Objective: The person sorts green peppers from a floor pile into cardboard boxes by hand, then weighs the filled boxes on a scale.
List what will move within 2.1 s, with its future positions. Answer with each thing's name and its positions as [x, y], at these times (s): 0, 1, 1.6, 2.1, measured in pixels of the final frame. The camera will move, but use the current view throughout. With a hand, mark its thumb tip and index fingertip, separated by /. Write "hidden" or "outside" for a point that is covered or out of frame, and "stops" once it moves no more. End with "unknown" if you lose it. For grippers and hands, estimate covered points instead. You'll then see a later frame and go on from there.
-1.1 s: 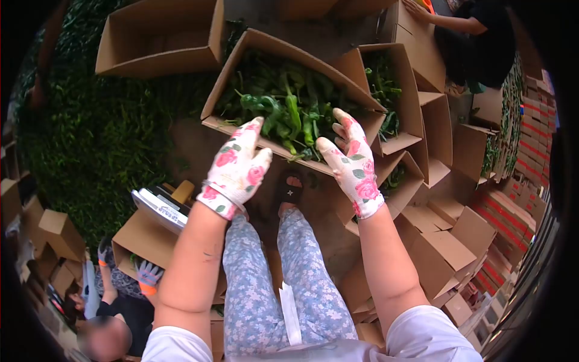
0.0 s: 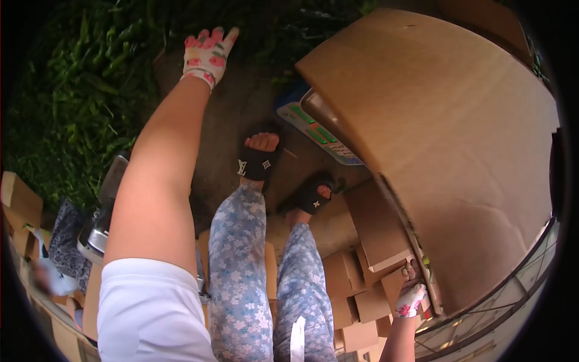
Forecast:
open cardboard box of green peppers: [443, 145] [443, 145] [384, 346] [368, 350]
right hand: [423, 273]/[424, 262] [453, 275]/[453, 261] [390, 356]/[380, 358] outside

